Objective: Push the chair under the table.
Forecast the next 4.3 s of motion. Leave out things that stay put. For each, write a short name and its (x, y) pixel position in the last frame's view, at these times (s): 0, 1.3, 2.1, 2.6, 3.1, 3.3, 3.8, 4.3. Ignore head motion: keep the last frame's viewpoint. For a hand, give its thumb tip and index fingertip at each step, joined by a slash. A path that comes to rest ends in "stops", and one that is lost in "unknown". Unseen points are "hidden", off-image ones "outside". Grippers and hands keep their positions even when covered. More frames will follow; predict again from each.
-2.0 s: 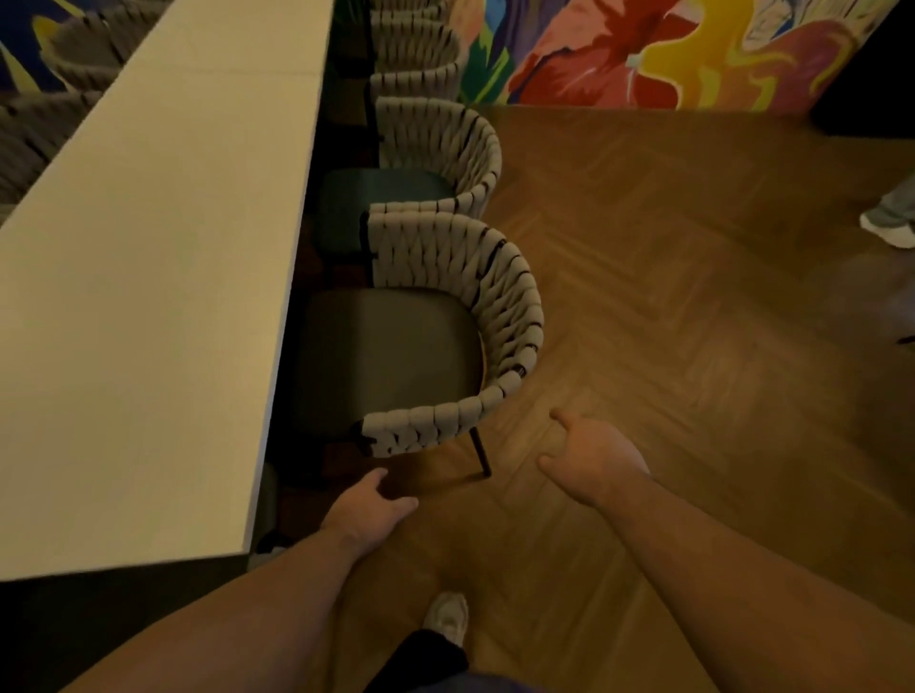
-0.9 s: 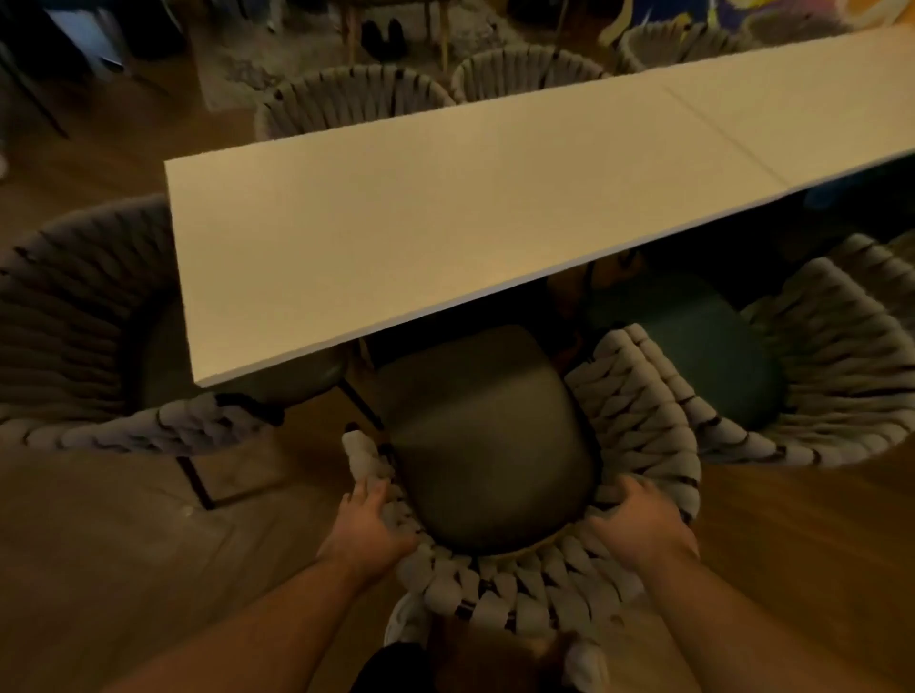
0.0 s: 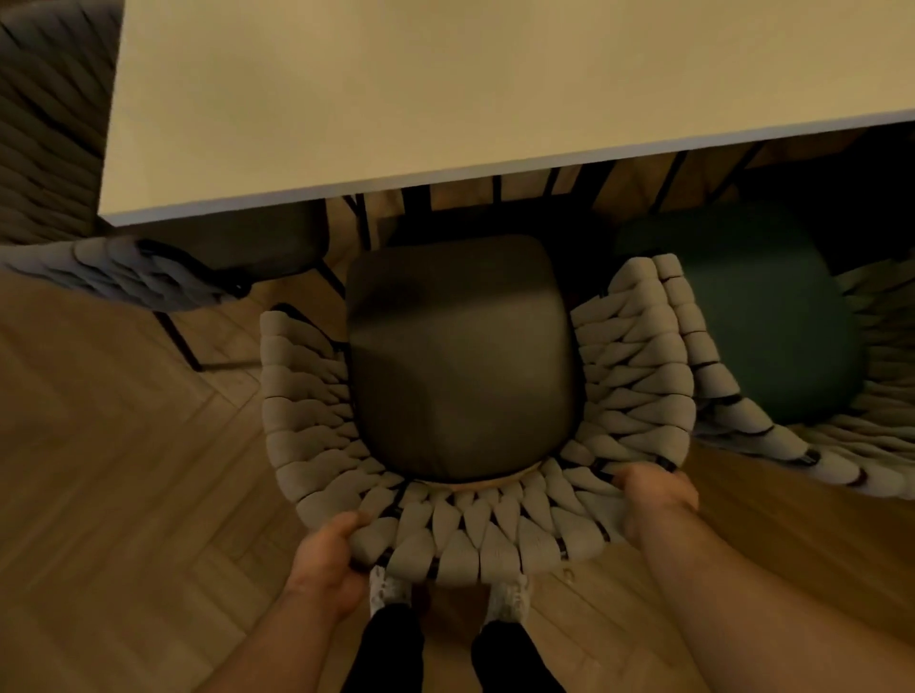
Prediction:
woven gray chair with olive seat: (469, 400) (469, 363) (464, 332) (462, 325) (460, 320) (458, 319) (452, 322) (447, 322)
left hand: (370, 521)/(376, 506) (373, 460)/(297, 412) (434, 472)/(455, 457) (441, 456)/(459, 439) (410, 442)/(426, 440) (412, 440)/(433, 433) (421, 438)/(444, 418) (414, 446)/(437, 425)
right hand: (617, 473)/(652, 475) (585, 435)/(634, 396) (553, 436)/(545, 430) (555, 428)/(552, 417) (529, 426)/(520, 422) (530, 416)/(518, 412) (531, 418)/(524, 416) (534, 435)/(516, 405)

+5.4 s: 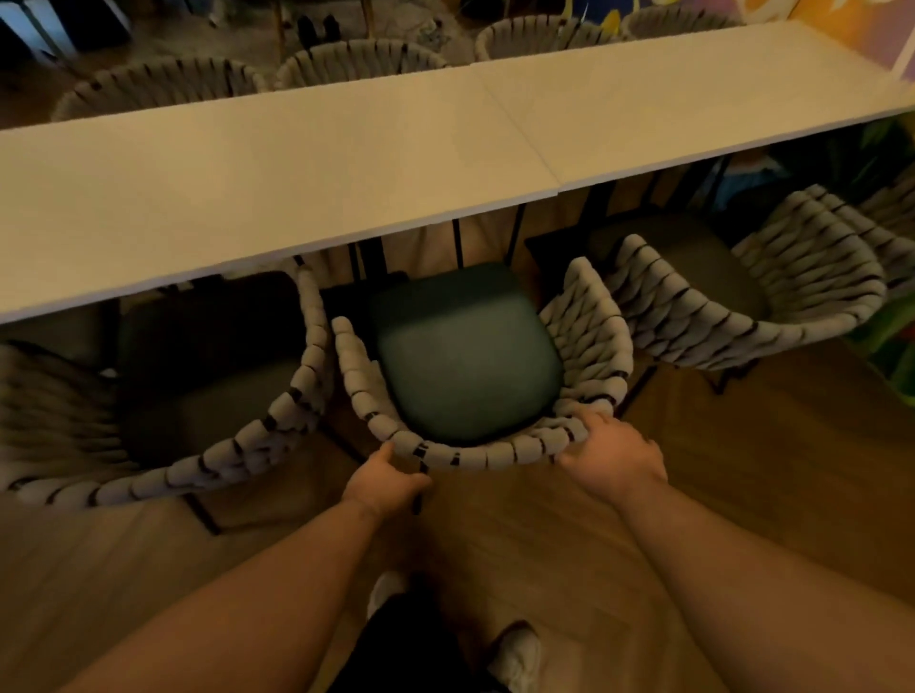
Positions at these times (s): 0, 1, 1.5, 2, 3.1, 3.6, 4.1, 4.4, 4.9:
woven gray chair with teal seat: (479, 364) (498, 354) (496, 357) (485, 327) (474, 337) (466, 322) (457, 318) stops
left hand: (428, 479)/(399, 436) (493, 426)/(474, 448) (487, 446)/(478, 445) (482, 419)/(471, 416) (485, 436)/(473, 392) (455, 395)/(460, 391) (452, 388)/(458, 380) stops
right hand: (555, 441)/(570, 401) (572, 393)/(617, 405) (574, 416)/(571, 410) (574, 392)/(572, 384) (546, 406)/(530, 386) (542, 371)/(526, 370) (536, 364)/(521, 362) stops

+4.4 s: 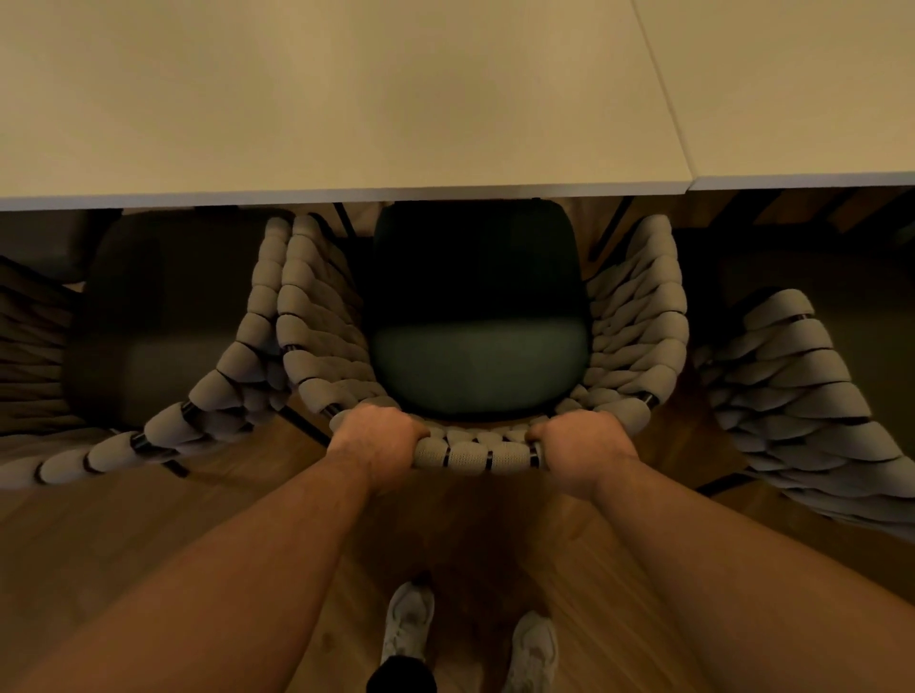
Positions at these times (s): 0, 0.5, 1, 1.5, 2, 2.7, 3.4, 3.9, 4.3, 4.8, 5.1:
woven gray chair with teal seat: (480, 329) (482, 335) (471, 333) (442, 321) (484, 331) stops
woven gray chair with olive seat: (818, 386) (818, 386) (818, 386) (818, 386) (818, 386) (836, 402) (785, 397) (811, 394) (794, 373) (797, 370) (787, 371)
left hand: (414, 454)/(428, 442) (411, 452)/(425, 438) (411, 451)/(429, 435) (527, 497)/(539, 445) outside outside outside outside outside outside/(877, 410) outside
right hand: (549, 459)/(528, 445) (550, 459)/(530, 444) (549, 460)/(531, 434) (752, 559)/(770, 495) outside outside outside outside outside outside outside

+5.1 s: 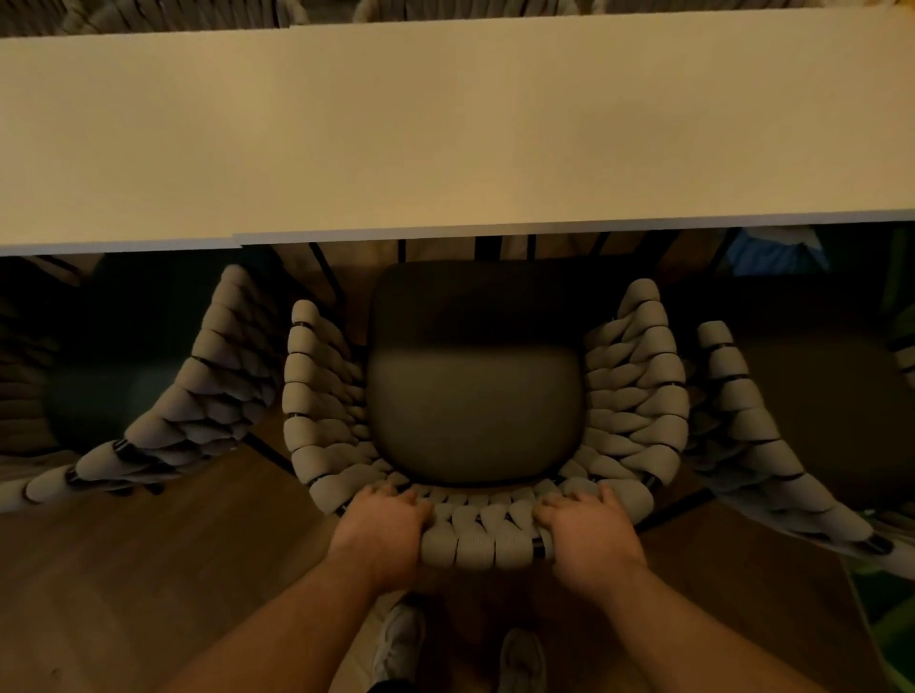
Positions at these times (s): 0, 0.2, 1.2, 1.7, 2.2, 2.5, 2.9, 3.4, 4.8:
woven gray chair with olive seat: (480, 404) (468, 393) (469, 365) (462, 366) (454, 365) (442, 356) (428, 358) stops
woven gray chair with olive seat: (812, 407) (812, 407) (812, 407) (812, 407) (812, 407) (812, 407) (812, 407) (812, 407) outside
left hand: (435, 562)/(438, 509) (405, 520)/(411, 515) (396, 476)/(397, 475) (397, 475)/(401, 473) (399, 476)/(408, 466) (405, 501)/(412, 472) (602, 564)/(567, 466) outside/(831, 535) outside/(853, 526)
right hand: (545, 546)/(527, 507) (542, 520)/(523, 512) (518, 478)/(499, 461) (520, 478)/(500, 460) (519, 480)/(505, 455) (563, 526)/(557, 454) (844, 609)/(913, 582) outside outside

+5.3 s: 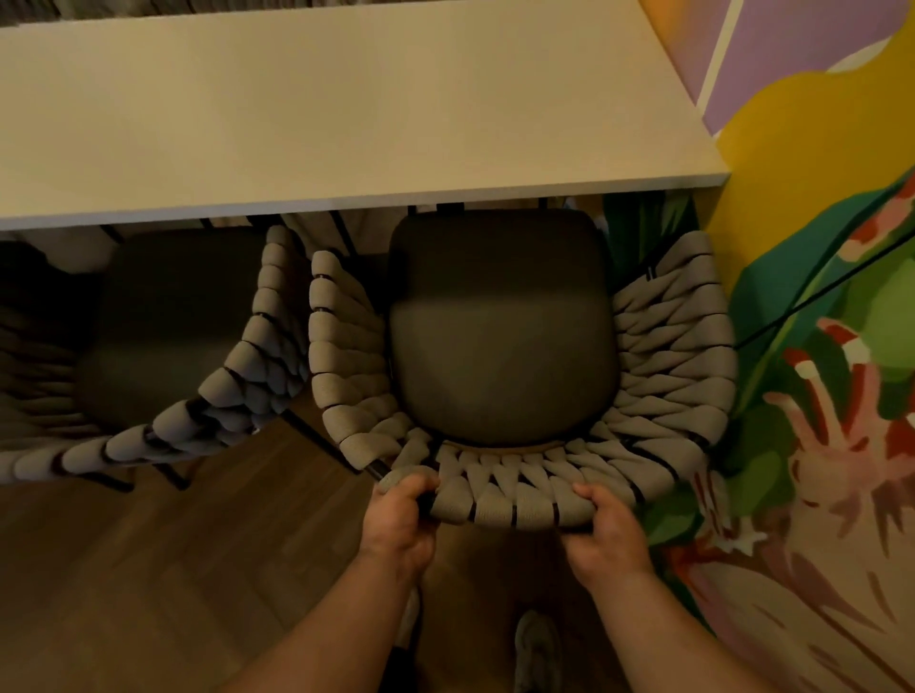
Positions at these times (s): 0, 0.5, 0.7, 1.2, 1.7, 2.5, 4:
woven gray chair with olive seat: (512, 360) (500, 343) (499, 339) (504, 329) (495, 321) (496, 319) (487, 317)
left hand: (446, 480)/(422, 469) (431, 432)/(417, 425) (427, 424)/(353, 373) (424, 424)/(424, 424) (418, 413)/(420, 412) (416, 410)/(432, 404) (410, 428)/(423, 415)
right hand: (568, 492)/(582, 482) (550, 433)/(558, 435) (552, 430)/(627, 382) (563, 438)/(540, 422) (557, 417)/(530, 406) (559, 424)/(540, 410) (573, 428)/(561, 418)

